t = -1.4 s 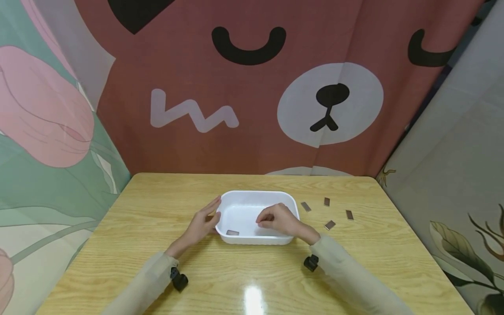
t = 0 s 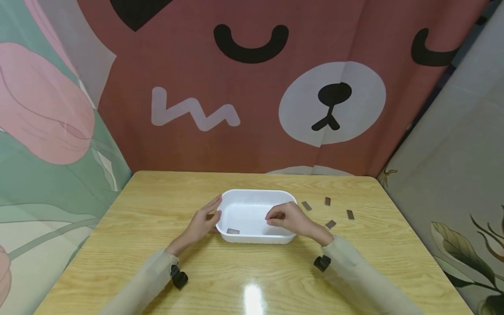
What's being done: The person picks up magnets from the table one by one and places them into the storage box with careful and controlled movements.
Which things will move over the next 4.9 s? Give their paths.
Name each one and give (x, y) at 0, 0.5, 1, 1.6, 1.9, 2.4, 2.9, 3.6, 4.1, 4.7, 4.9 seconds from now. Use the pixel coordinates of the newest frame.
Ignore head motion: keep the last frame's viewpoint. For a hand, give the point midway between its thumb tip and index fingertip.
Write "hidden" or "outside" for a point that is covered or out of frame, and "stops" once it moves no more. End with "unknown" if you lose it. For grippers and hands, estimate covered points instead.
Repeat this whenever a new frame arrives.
right hand: (269, 223) (274, 221) (278, 220) (282, 219) (284, 219) (289, 219) (292, 218) (296, 216) (300, 216) (306, 219) (309, 220)

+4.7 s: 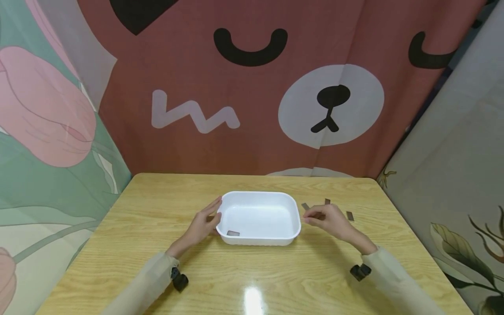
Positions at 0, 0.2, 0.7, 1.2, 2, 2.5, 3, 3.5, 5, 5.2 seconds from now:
right hand: (306, 220) (309, 221) (315, 223) (319, 225) (324, 227) (326, 225) (329, 226) stops

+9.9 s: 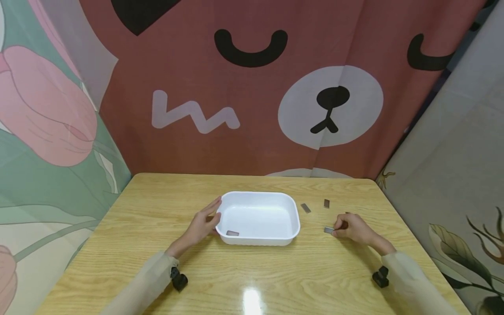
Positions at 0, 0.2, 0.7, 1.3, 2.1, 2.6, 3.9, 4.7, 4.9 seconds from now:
small gray rectangular magnet: (329, 231) (329, 231) (328, 229) (326, 229) (325, 230) (325, 230) (322, 225) stops
right hand: (336, 233) (336, 233) (336, 233) (334, 233) (333, 233) (333, 233) (330, 230) stops

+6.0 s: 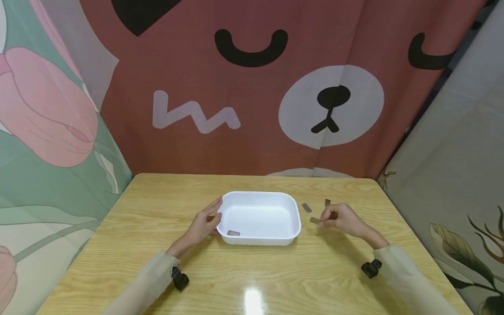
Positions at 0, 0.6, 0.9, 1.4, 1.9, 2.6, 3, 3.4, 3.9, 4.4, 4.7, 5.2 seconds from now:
small gray rectangular magnet: (315, 220) (313, 219) (311, 219) (309, 217) (307, 217) (302, 218) (301, 218) (299, 218) (296, 216) (291, 218) (290, 218) (289, 222)
right hand: (323, 225) (321, 223) (320, 223) (318, 221) (316, 221) (311, 222) (307, 219) (304, 217) (300, 216) (296, 218) stops

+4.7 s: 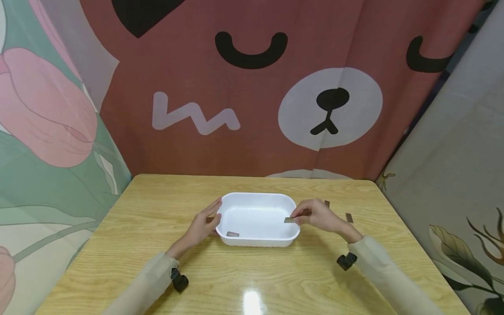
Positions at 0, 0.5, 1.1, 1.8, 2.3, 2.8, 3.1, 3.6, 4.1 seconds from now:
small gray rectangular magnet: (289, 220) (288, 223) (284, 225) (282, 230) (283, 232) stops
right hand: (294, 220) (294, 222) (289, 225) (286, 228) stops

